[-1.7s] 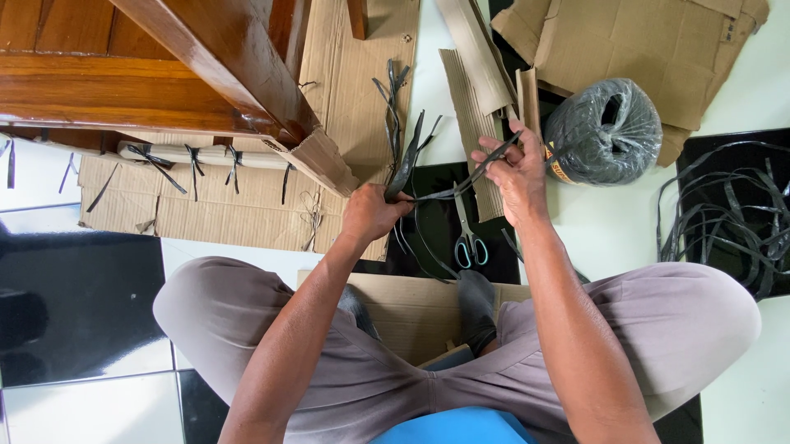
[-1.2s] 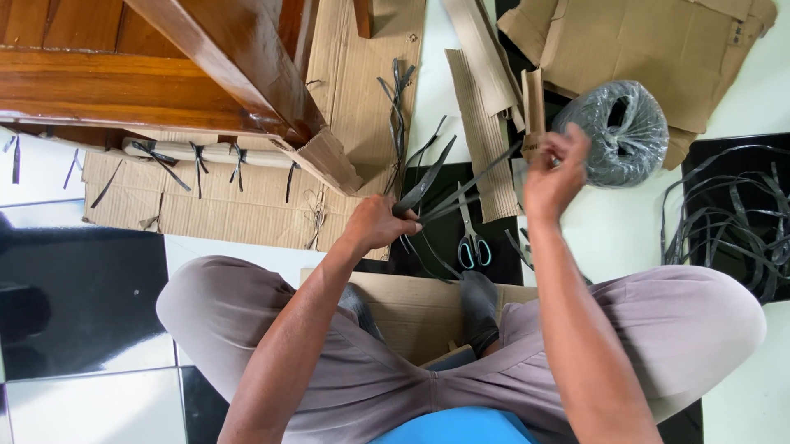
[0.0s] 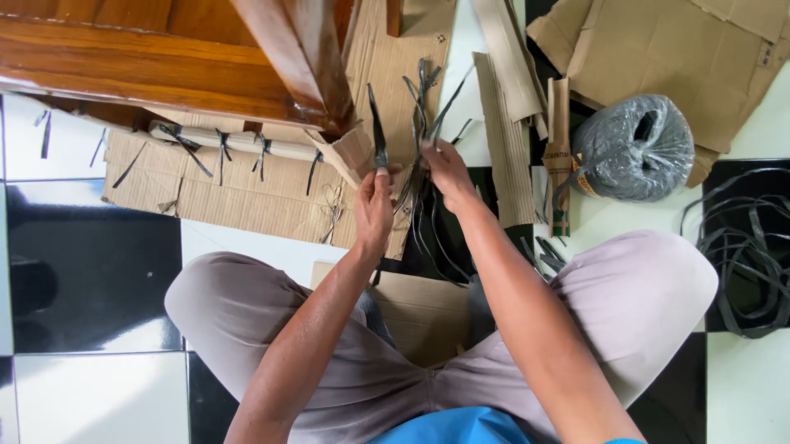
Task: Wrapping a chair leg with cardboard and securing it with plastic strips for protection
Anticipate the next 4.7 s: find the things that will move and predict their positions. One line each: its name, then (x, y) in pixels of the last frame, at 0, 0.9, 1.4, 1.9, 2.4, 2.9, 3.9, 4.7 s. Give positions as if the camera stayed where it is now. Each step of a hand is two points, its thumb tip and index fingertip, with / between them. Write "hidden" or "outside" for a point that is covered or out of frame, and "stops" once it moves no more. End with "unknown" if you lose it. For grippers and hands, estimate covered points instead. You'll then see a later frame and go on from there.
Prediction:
wide black plastic strip: (380, 158) (426, 168) (427, 170) (427, 170) (432, 170) (432, 170) (423, 170) (453, 174)
left hand: (383, 169)/(397, 175) (420, 171)/(420, 166) (421, 177)/(420, 173) (420, 177)/(418, 176) (422, 173)/(425, 174) (432, 173)/(428, 179) (428, 163)/(420, 173) (437, 190)/(434, 209)
right hand: (425, 140)/(433, 142) (431, 177)/(430, 173) (433, 178)/(432, 174) (435, 180)/(433, 177) (441, 177)/(441, 175) (439, 184)/(446, 166) (436, 194)/(426, 186) (460, 171)/(457, 171)

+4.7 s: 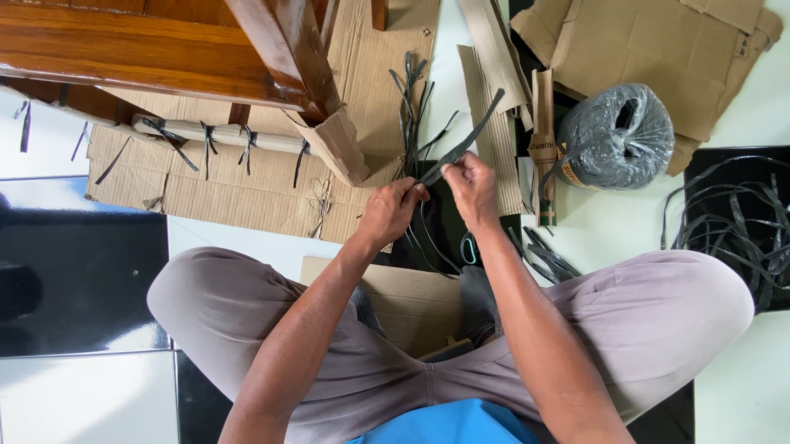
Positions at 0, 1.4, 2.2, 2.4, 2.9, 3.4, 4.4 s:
wide black plastic strip: (438, 170) (415, 192) (415, 188) (408, 193) (448, 178) (443, 179) (430, 192)
left hand: (422, 186)/(420, 205) (402, 184)/(403, 178) (422, 176)/(421, 167) (412, 161)/(411, 158) (438, 196)/(443, 189) (434, 185)/(437, 169) (436, 175)/(429, 172)
right hand: (445, 167)/(443, 168) (427, 236)/(420, 226) (413, 211)/(411, 199) (406, 222)/(404, 210) (451, 178)/(456, 165) (448, 188)/(446, 175) (435, 185)/(438, 174)

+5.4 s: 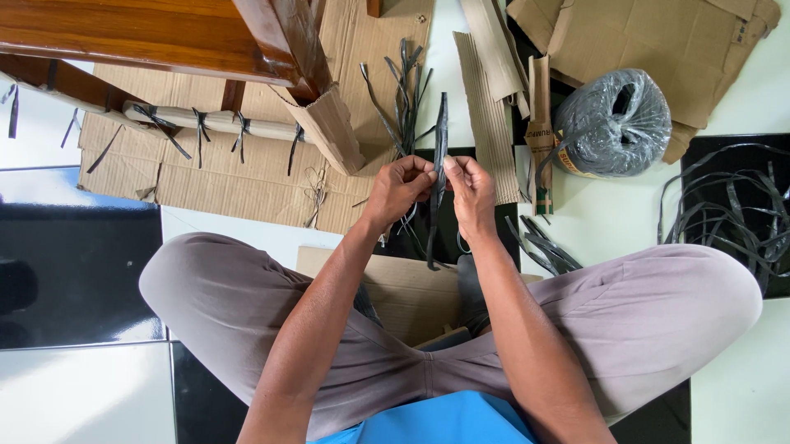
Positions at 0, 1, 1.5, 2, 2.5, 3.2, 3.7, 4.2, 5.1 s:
wide black plastic strip: (439, 176) (431, 176) (432, 179) (426, 179) (429, 180) (438, 180) (424, 175) (421, 169) (433, 174)
left hand: (434, 175)/(434, 174) (436, 162)/(429, 162) (430, 157)/(421, 144) (420, 157)/(418, 148) (423, 158)/(424, 155) (432, 169)/(437, 170) (424, 162)/(424, 163) stops
right hand: (447, 162)/(442, 164) (440, 165)/(430, 175) (440, 167)/(434, 176) (433, 170)/(430, 167) (438, 162)/(434, 153) (453, 157)/(446, 161) (423, 169)/(427, 178) (416, 172)/(425, 170) (434, 157)/(434, 168)

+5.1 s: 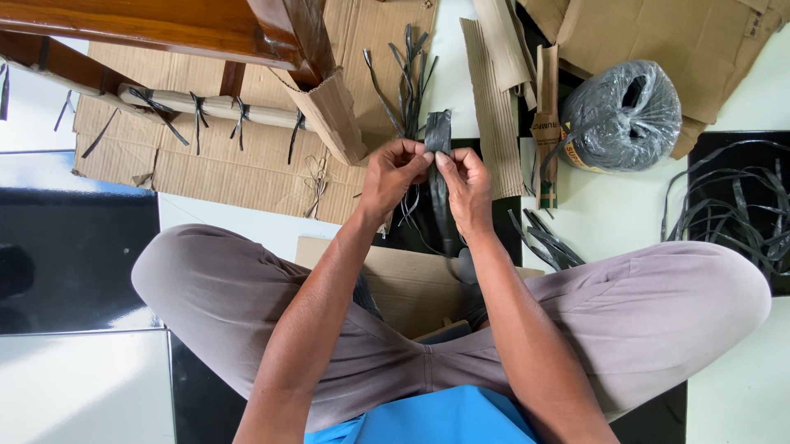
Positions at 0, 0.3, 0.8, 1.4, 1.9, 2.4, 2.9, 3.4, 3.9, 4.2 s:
wide black plastic strip: (437, 170) (432, 171) (433, 168) (430, 165) (424, 164) (426, 160) (420, 157) (402, 147) (392, 135) (387, 129)
left hand: (432, 155)/(426, 154) (429, 154)/(422, 153) (425, 155)/(422, 159) (426, 155)/(422, 157) (420, 153)/(421, 153) (426, 158)/(421, 151) (428, 151)/(422, 158) (403, 137)/(400, 144) (396, 130)/(394, 138) (391, 121)/(388, 133)
right hand: (438, 153)/(438, 164) (436, 154)/(439, 163) (442, 153)/(444, 161) (436, 154)/(438, 155) (431, 167)/(429, 169) (431, 169)/(431, 167) (423, 181)/(428, 186) (405, 229)/(416, 236) (409, 231)/(416, 233) (442, 196)/(438, 200)

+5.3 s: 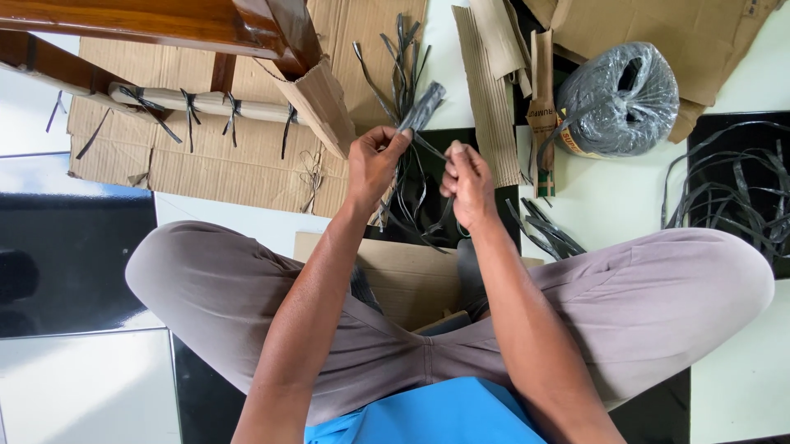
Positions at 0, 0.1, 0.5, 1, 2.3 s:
wide black plastic strip: (409, 130) (406, 128) (351, 111) (384, 114) (426, 137)
narrow black plastic strip: hidden hidden (461, 205) (487, 183) (466, 163)
folded cardboard sleeve: (318, 107) (318, 107) (318, 107) (308, 114) (238, 184)
left hand: (405, 134)/(407, 146) (404, 135)/(403, 147) (349, 118)/(353, 128) (380, 123)/(375, 134) (419, 150)/(418, 143)
right hand: (458, 143)/(448, 157) (459, 138)/(443, 157) (509, 139)/(506, 143) (497, 116)/(493, 113) (428, 155)/(429, 150)

